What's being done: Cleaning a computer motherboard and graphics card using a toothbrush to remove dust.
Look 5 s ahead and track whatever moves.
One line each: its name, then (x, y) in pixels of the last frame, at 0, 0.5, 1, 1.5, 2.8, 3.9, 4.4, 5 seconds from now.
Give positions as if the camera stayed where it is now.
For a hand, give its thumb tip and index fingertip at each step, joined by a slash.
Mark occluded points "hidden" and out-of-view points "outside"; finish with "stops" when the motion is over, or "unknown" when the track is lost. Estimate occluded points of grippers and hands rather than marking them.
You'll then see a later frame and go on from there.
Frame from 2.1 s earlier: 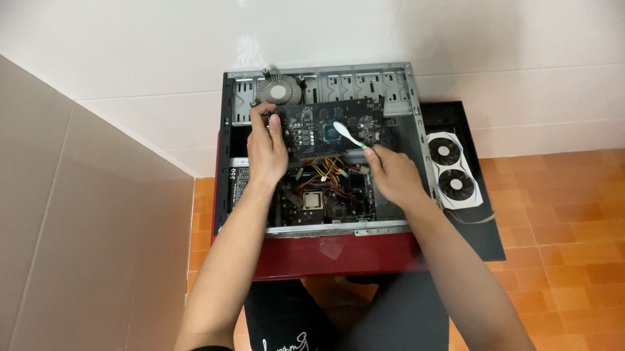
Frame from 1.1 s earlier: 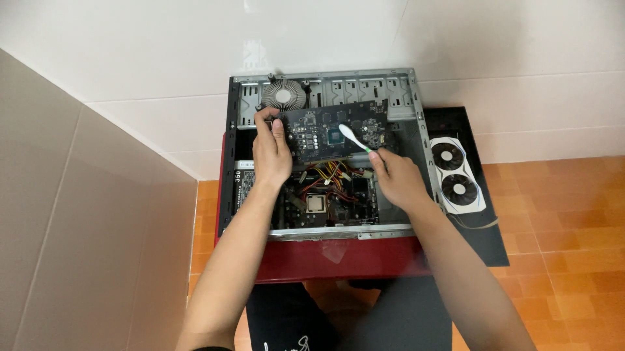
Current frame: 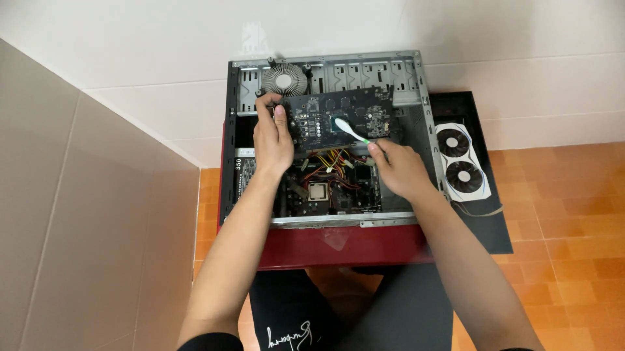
black graphics card circuit board: (335, 120) (334, 120) (336, 124) (336, 126) (338, 131) stops
left hand: (275, 108)/(279, 98) (275, 108)/(279, 98) (279, 109)/(282, 100) (281, 109)/(285, 101) (291, 109)/(290, 102) stops

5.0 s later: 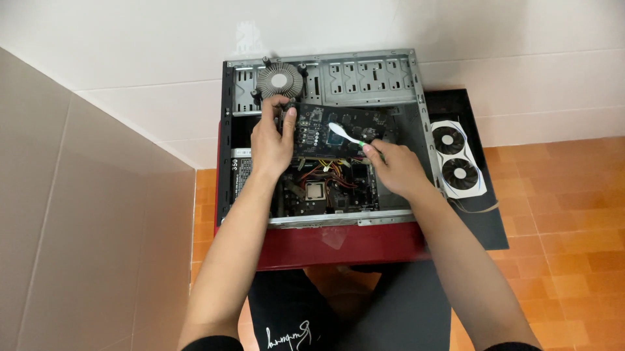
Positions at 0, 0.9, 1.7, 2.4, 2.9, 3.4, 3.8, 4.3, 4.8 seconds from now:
left hand: (292, 110)/(287, 103) (280, 108)/(282, 100) (282, 109)/(287, 102) (285, 111)/(289, 104) (279, 110)/(286, 104) (274, 108)/(280, 107) stops

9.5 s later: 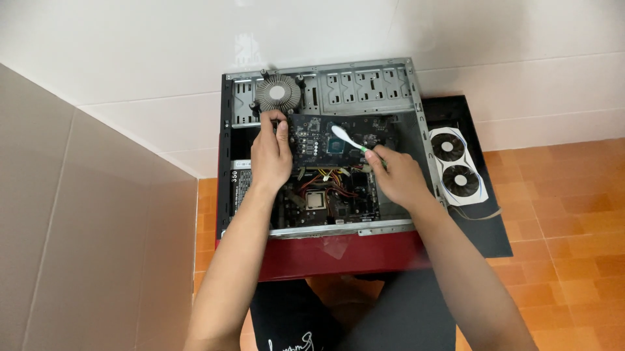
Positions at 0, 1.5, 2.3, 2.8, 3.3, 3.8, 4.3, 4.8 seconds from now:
left hand: (281, 124)/(284, 120) (280, 123)/(283, 120) (273, 123)/(280, 121) (275, 123)/(282, 122) (280, 124)/(284, 122) (284, 123)/(286, 122) (290, 124)/(288, 122) (293, 129)/(289, 124)

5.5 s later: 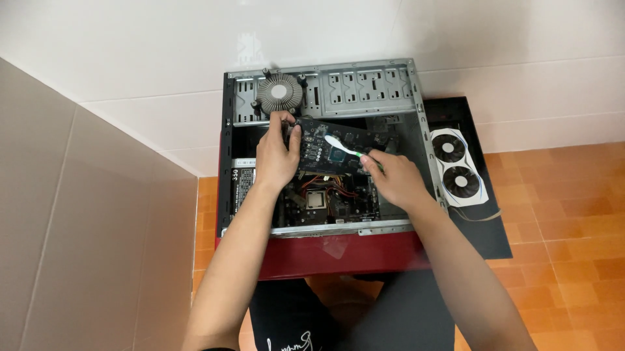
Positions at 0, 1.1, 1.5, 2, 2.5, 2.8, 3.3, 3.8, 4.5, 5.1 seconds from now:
left hand: (295, 129)/(292, 123) (299, 125)/(292, 122) (298, 124)/(293, 121) (282, 120)/(283, 123) (284, 121)/(280, 124) (288, 122)/(280, 124) stops

